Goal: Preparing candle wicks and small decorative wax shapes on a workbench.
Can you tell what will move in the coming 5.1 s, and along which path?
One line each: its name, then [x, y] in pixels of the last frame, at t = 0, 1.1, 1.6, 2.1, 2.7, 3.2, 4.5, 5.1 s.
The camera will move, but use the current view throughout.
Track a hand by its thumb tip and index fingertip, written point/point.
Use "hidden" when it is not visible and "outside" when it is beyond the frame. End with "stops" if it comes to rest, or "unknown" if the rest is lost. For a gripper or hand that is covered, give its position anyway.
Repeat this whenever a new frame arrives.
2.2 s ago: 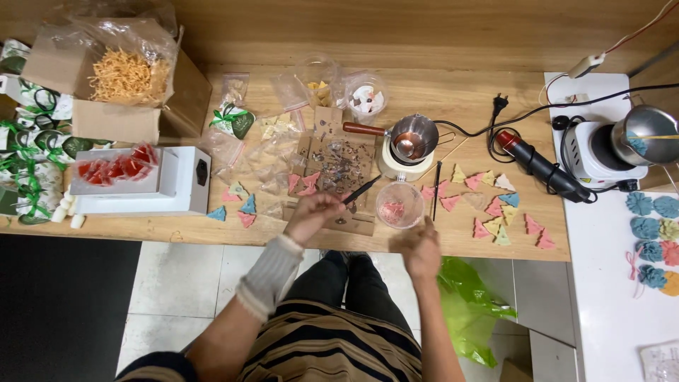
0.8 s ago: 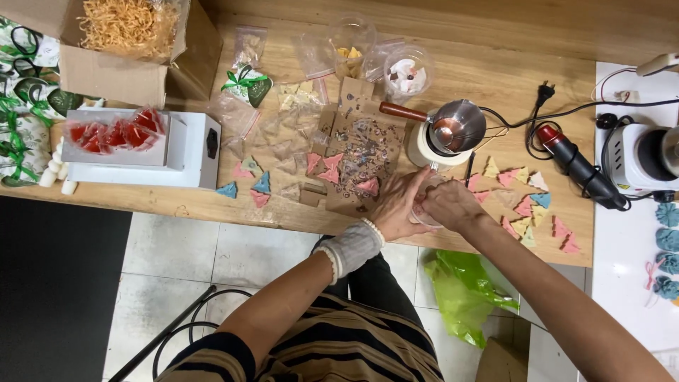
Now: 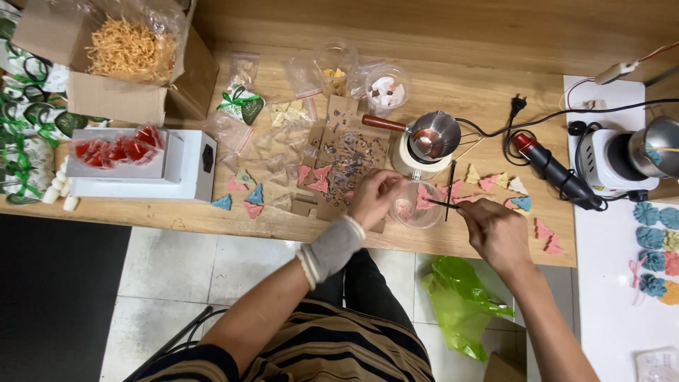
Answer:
black tweezers: [442, 204] hidden [483, 232] stops
thin black brush: [450, 190] [450, 190] [495, 192] [496, 230] [474, 212] [483, 213] [469, 206] [486, 214]
pink tree-shaped wax piece: [424, 197] [413, 189] [408, 190] [418, 192] [417, 194] [420, 196] [415, 200] [413, 193]
left hand: [408, 193]/[400, 180] [408, 191]/[413, 173] [403, 187]/[404, 169] [413, 184]/[415, 167] [418, 195]/[426, 174] [416, 197]/[427, 181] [410, 194]/[419, 179] [408, 189]/[415, 184]
right hand: [461, 215]/[460, 209] [444, 207]/[457, 206] [506, 223]/[510, 219] [520, 236]/[523, 235] [505, 221]/[507, 221] [505, 215]/[507, 217] [495, 207]/[496, 206] [513, 217]/[513, 216]

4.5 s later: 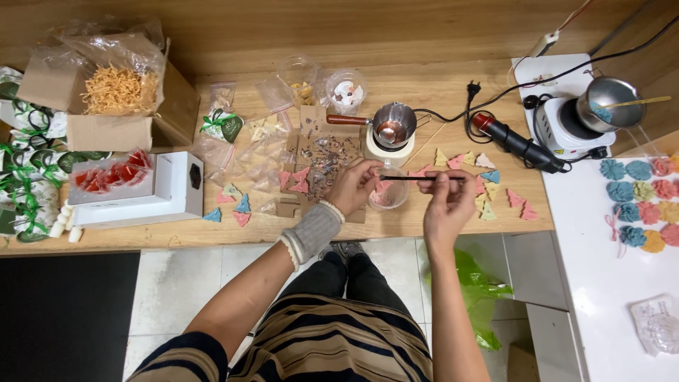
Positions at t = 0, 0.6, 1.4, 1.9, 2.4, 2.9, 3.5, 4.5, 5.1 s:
thin black brush: [422, 178] [438, 183] [416, 188] [427, 186] [445, 188] [345, 168] [391, 175] [440, 115] [441, 115]
clear plastic cup: [388, 189] [388, 189] [388, 189] [388, 189] [388, 189] [388, 189] [388, 189] [370, 106] [387, 80]
pink tree-shaped wax piece: [381, 186] [381, 181] [372, 180] [371, 181] [358, 172] [340, 168] hidden hidden hidden
left hand: [375, 180]/[381, 166] [375, 178]/[381, 172] [370, 152]/[395, 166] [379, 165]/[394, 169] [344, 146]/[381, 155] [315, 147]/[350, 150] [305, 150]/[310, 152] [380, 141]/[382, 77] [395, 125]/[416, 113]
right hand: [443, 174]/[445, 174] [460, 180]/[461, 180] [427, 189]/[426, 186] [436, 186]/[434, 183] [467, 193]/[461, 189] [334, 180]/[344, 148] [400, 187]/[404, 177] [426, 119]/[443, 128] [425, 118]/[426, 130]

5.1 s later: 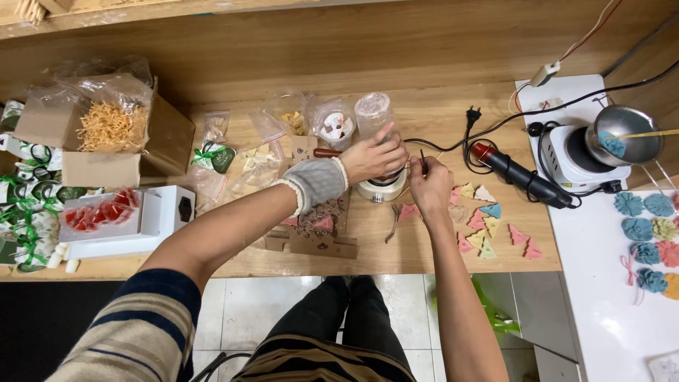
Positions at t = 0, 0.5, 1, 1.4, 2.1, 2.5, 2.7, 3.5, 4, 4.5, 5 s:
thin black brush: [423, 164] [422, 167] [461, 250] [460, 252] [389, 243] stops
clear plastic cup: [375, 117] [351, 122] [353, 210] [371, 220] stops
left hand: [385, 162]/[406, 150] [365, 142]/[402, 120] [365, 232]/[340, 195] [380, 245]/[354, 203] [317, 230]/[317, 230] [338, 212]/[373, 183] [273, 217]/[327, 168] [189, 227]/[244, 203] [185, 253]/[196, 237] [318, 250]/[315, 226] [338, 232]/[331, 215]
right hand: [414, 157]/[417, 168] [407, 167]/[421, 175] [476, 215]/[470, 222] [484, 244]/[470, 238] [413, 265]/[411, 225] [333, 239]/[334, 194] [400, 181]/[408, 156] [422, 220]/[442, 204] [391, 228]/[405, 217] [426, 224]/[420, 223] [432, 211]/[435, 213]

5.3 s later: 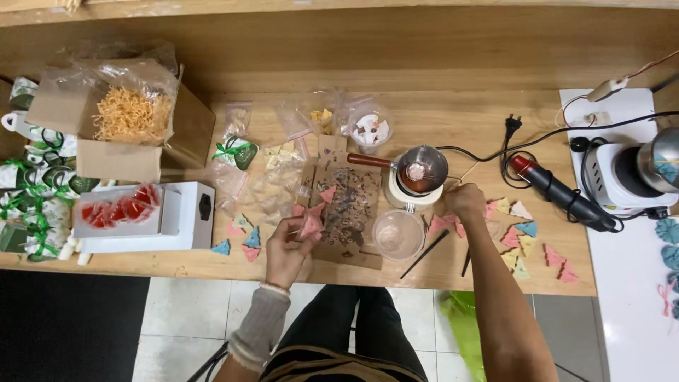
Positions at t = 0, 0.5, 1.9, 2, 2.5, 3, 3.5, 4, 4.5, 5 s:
pink wax tree in clear mold: [310, 226] [311, 229] [313, 279] [315, 285] [333, 293] [338, 281] [347, 277] [348, 282] stops
long wooden stick: [467, 173] [464, 175] outside outside [478, 372] outside [458, 368] [464, 362] [478, 373] [461, 380]
left hand: [318, 236]/[307, 223] [317, 240]/[306, 226] [286, 264]/[358, 257] [293, 258]/[363, 257] [303, 255]/[360, 268] [312, 253]/[357, 254] [323, 242]/[369, 256] [325, 247]/[372, 263] stops
right hand: [448, 195]/[452, 196] [438, 193]/[448, 199] outside outside/[429, 373] [392, 324]/[394, 314] [373, 316]/[376, 313] [386, 310]/[383, 304] [390, 310]/[392, 308] [392, 315]/[391, 312] [382, 320]/[380, 320]

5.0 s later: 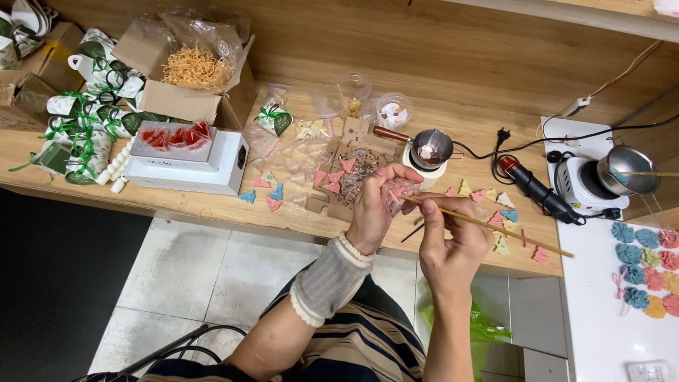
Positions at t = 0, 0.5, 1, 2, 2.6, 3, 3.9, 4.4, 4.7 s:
long wooden stick: [487, 225] [488, 223] [486, 224] [482, 221] [467, 218] [461, 216] [460, 231] [462, 223] [465, 237]
left hand: [380, 167]/[415, 181] [378, 168]/[413, 179] [378, 167]/[412, 178] [376, 169]/[411, 175] [374, 169]/[408, 174] [369, 166]/[405, 175] [369, 165]/[401, 173] [371, 167]/[402, 175] [385, 169]/[417, 180]
right hand: [429, 197]/[427, 201] [425, 198]/[423, 201] [428, 196]/[428, 199] [419, 200]/[415, 202] [414, 200]/[412, 203] [407, 202]/[410, 204] [400, 205]/[402, 203] stops

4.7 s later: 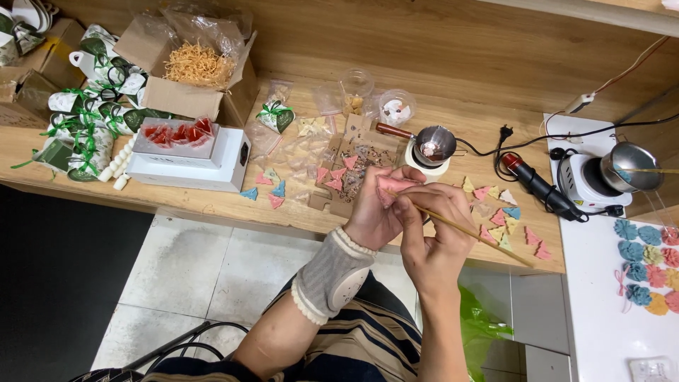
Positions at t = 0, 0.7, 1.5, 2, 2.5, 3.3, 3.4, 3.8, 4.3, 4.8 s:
long wooden stick: [467, 232] [464, 222] [455, 231] [459, 231] [460, 233] [468, 231] [468, 233] [470, 233] [479, 236] [483, 235]
left hand: [386, 166]/[418, 177] [390, 170]/[419, 183] [392, 168]/[423, 181] [390, 171]/[419, 183] [405, 177]/[421, 176] [387, 172]/[419, 174] stops
right hand: [401, 199]/[406, 196] [404, 200]/[411, 198] [406, 194]/[411, 193] [404, 197]/[410, 198] [413, 195]/[417, 195] [418, 196]/[421, 194] [419, 195]/[421, 195] [422, 192]/[425, 196] [430, 192]/[429, 197] [431, 193]/[433, 196]

